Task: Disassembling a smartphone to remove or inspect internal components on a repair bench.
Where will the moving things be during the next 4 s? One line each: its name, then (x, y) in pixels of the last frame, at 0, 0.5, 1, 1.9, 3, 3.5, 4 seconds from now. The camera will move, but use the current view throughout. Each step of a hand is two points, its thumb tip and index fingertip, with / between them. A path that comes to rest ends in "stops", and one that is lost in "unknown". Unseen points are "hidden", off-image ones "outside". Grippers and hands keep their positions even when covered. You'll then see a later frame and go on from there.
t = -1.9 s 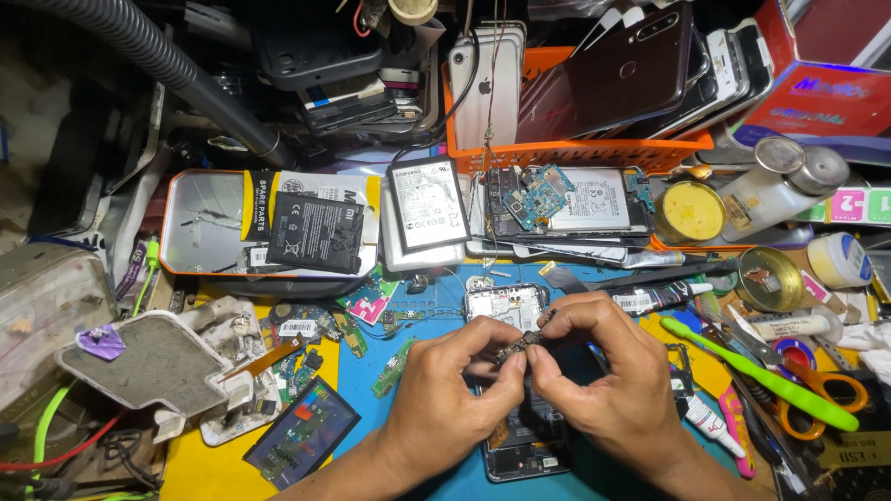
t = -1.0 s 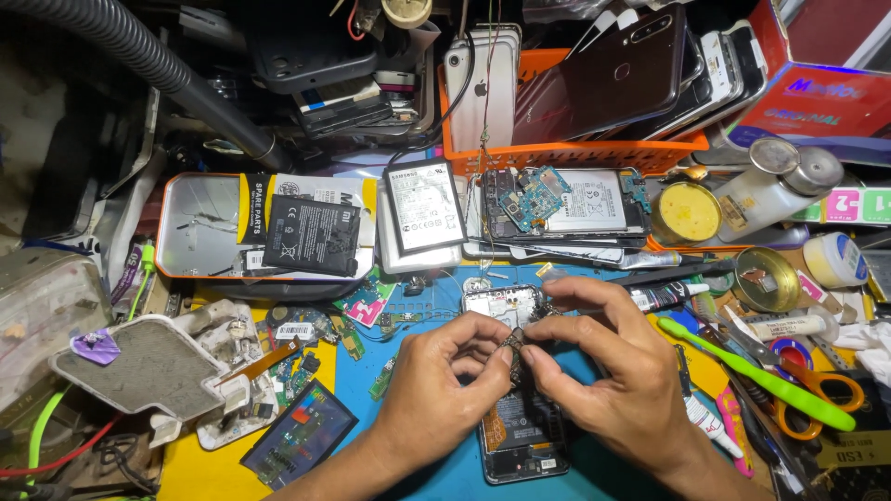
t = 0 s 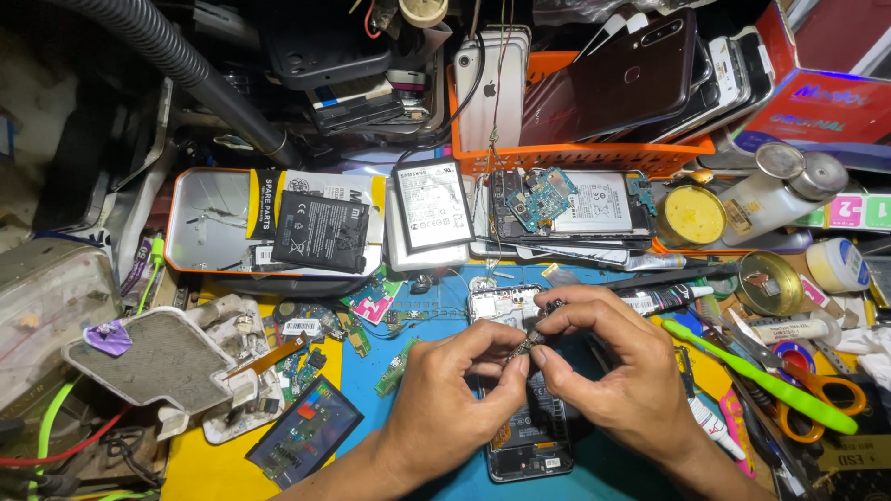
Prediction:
phone motherboard with copper shields: (530, 340) (539, 340) (527, 339) (521, 330) (522, 322) (517, 324) (512, 325)
left hand: (522, 364)/(525, 345) (526, 367)/(529, 348) (516, 352)/(514, 340) (508, 337)/(512, 321) (512, 335)/(504, 326) (512, 339)/(501, 341) (512, 336)/(506, 348)
right hand: (541, 352)/(546, 331) (544, 355)/(564, 334) (542, 352)/(552, 307) (543, 349)/(543, 317) (555, 332)/(562, 310) (543, 341)/(552, 310) (540, 344)/(556, 317)

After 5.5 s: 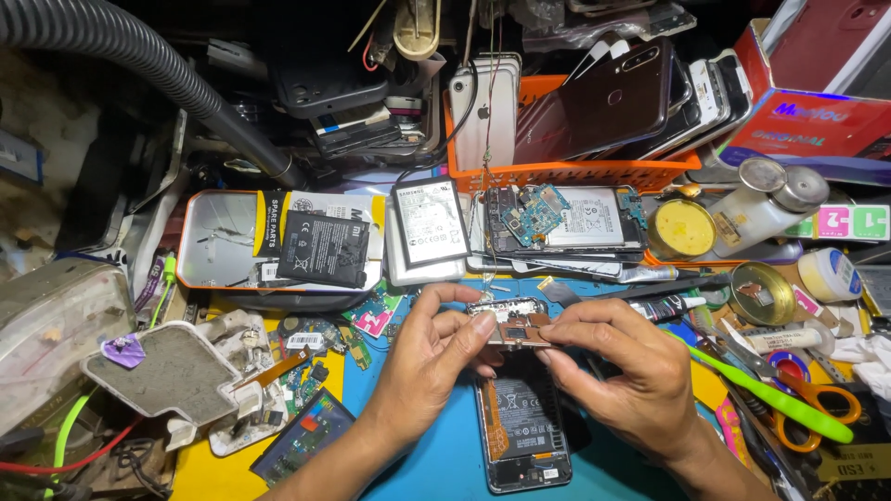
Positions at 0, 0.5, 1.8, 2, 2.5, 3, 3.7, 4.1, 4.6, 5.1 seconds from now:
phone motherboard with copper shields: (515, 330) (515, 332) (516, 339) (515, 336) (517, 336) (520, 344) (518, 360) (521, 350) (520, 368) (519, 355)
left hand: (488, 320)/(482, 308) (488, 326)/(494, 317) (485, 340)/(508, 321) (485, 336)/(501, 316) (490, 338)/(498, 320) (499, 347)/(501, 334) (512, 362)/(482, 361) (509, 356)/(484, 333) (511, 359)/(514, 364) (508, 350)/(511, 341)
right hand: (544, 351)/(547, 334) (548, 351)/(546, 335) (547, 346)/(547, 337) (546, 343)/(546, 334) (544, 345)/(546, 333) (546, 351)/(549, 337) (539, 367)/(552, 362) (539, 363)/(551, 354) (538, 371)/(533, 367) (540, 358)/(533, 353)

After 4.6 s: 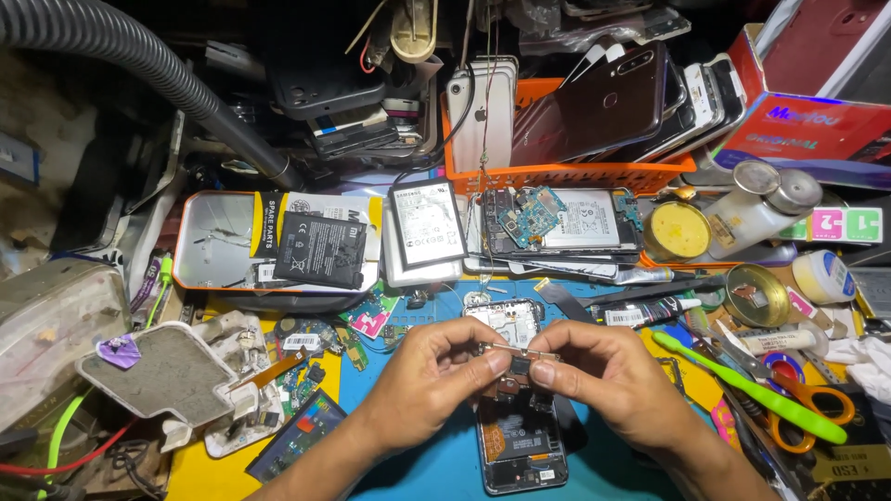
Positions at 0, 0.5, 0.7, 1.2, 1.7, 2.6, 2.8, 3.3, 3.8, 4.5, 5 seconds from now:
phone motherboard with copper shields: (517, 367) (516, 355) (520, 326) (524, 341) (521, 344) (519, 346) (519, 337) (521, 339) (520, 336) (509, 335) (508, 338)
left hand: (507, 358)/(510, 363) (505, 349)/(507, 341) (508, 356)/(496, 339) (502, 348)/(505, 337) (499, 343)/(498, 368) (499, 343)/(497, 363) (506, 352)/(489, 369) (510, 356)/(483, 377) (508, 355)/(472, 380) (500, 337)/(483, 366) (481, 325)/(463, 351)
right hand: (535, 370)/(530, 367) (537, 358)/(530, 353) (536, 358)/(537, 339) (539, 353)/(526, 346) (538, 364)/(503, 346) (537, 363)/(505, 349) (533, 357)/(516, 344) (525, 358)/(520, 352) (525, 357)/(518, 349) (542, 360)/(533, 337) (548, 358)/(537, 337)

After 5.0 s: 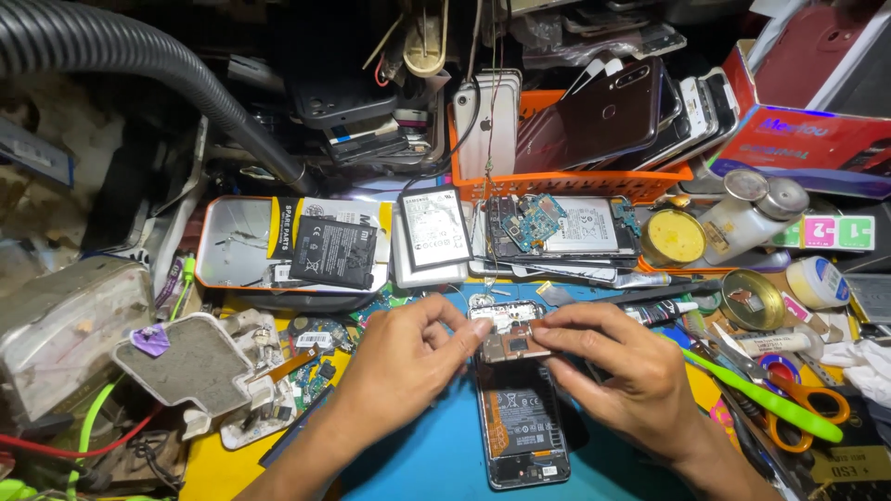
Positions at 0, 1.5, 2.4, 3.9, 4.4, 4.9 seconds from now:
phone motherboard with copper shields: (511, 338) (511, 396) (511, 396) (511, 396) (516, 393) (520, 377)
black Mi battery with yellow spare parts packet: (333, 252) (318, 247) (307, 226) (278, 260) stops
left hand: (486, 324)/(468, 350) (329, 433)/(313, 410) (328, 432)/(319, 407) (344, 437)/(330, 404) (513, 368)/(511, 326) (516, 422)/(505, 331)
right hand: (549, 356)/(539, 336) (342, 298)/(333, 209) (318, 245)/(311, 201) (509, 279)/(507, 248) (528, 415)/(516, 372) (543, 397)/(560, 379)

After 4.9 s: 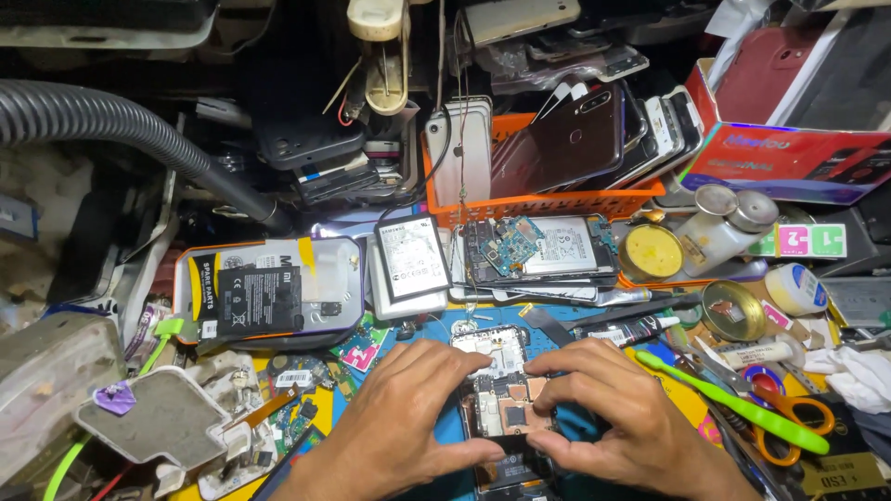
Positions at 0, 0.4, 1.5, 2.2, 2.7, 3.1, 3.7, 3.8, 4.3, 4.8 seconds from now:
phone motherboard with copper shields: (507, 408) (506, 410) (505, 427) (504, 426) (504, 425) (505, 426) (505, 429) (504, 429) (507, 411) (508, 396)
left hand: (504, 458)/(487, 363) (500, 448)/(481, 378) (497, 458)/(483, 391) (500, 456)/(486, 392) (497, 460)/(483, 396) (501, 457)/(483, 396) (500, 463)/(484, 395) (501, 461)/(485, 394) (507, 440)/(490, 380) (497, 407)/(506, 374)
right hand: (528, 431)/(544, 411) (527, 437)/(544, 412) (539, 456)/(556, 423) (533, 447)/(554, 424) (531, 451)/(551, 426) (531, 448)/(549, 429) (528, 448)/(547, 429) (530, 445)/(549, 429) (528, 441)/(539, 410) (535, 428)/(526, 405)

